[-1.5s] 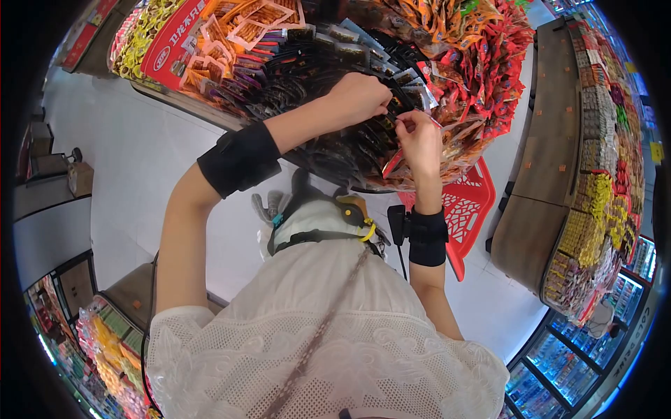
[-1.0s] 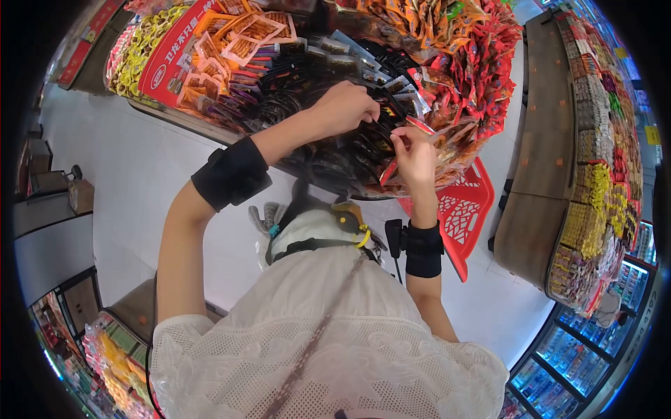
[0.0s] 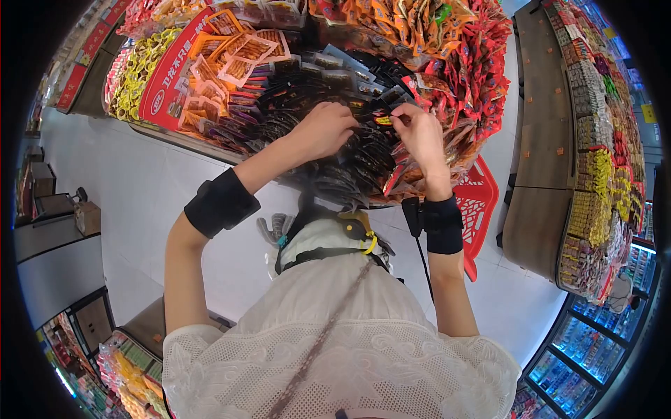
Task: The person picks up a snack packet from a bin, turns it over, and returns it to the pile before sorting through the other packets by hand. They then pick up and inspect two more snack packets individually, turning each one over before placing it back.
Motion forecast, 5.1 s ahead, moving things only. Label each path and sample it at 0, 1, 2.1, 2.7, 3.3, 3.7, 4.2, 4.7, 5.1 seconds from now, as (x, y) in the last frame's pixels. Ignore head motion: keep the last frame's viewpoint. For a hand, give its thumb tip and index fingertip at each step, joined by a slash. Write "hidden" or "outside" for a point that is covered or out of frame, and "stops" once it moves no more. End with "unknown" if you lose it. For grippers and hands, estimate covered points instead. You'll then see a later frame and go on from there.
black snack packet with yellow and red label: hidden hidden hidden hidden (393, 115) (393, 109) (382, 101) (365, 96) (369, 101)
left hand: (348, 133)/(354, 126) (342, 139)/(350, 129) (315, 121)/(311, 115) (317, 117)/(314, 113) (314, 120)/(311, 117) (353, 104)/(357, 96) (353, 100)/(346, 94) (351, 103)/(354, 97) (355, 103)/(357, 92)
right hand: (396, 120)/(398, 115) (374, 122)/(375, 115) (374, 107)/(377, 104) (378, 123)/(381, 120) (423, 109)/(426, 104) (403, 115)/(407, 112) (391, 107)/(393, 105) (374, 107)/(372, 102) (385, 105)/(386, 101)

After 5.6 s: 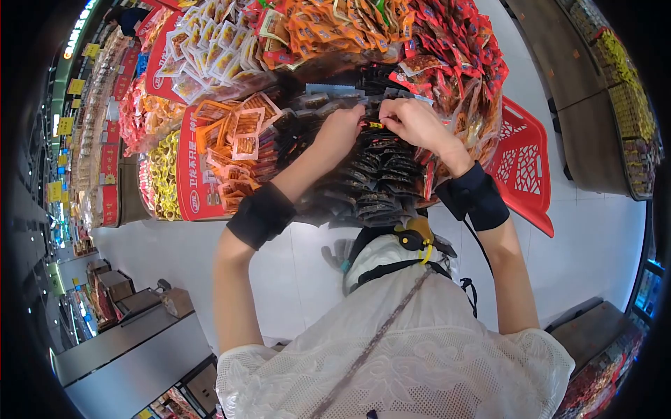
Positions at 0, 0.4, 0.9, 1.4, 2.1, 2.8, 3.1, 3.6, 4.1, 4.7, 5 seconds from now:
black snack packet with yellow and red label: (372, 124) (369, 127) (374, 127) (365, 131) (360, 118) (363, 157) (364, 162) (353, 172) (334, 156) (325, 162) (323, 171)
left hand: (360, 128)/(360, 115) (355, 135)/(368, 121) (350, 137)/(359, 125) (356, 138)/(359, 132) (357, 148)/(359, 135) (348, 161)/(361, 153) (345, 167)/(351, 160) (338, 178)/(340, 169) (298, 153)/(304, 137) (301, 149)/(303, 144) (297, 156)/(303, 143)
right hand: (387, 120)/(389, 117) (381, 128)/(374, 121) (386, 121)/(377, 119) (380, 129)/(372, 127) (364, 105)/(361, 102) (364, 124)/(361, 125) (389, 109)/(368, 112) (366, 154)/(362, 148) (358, 147)/(358, 141) (345, 170)/(346, 155) (342, 176)/(339, 162)

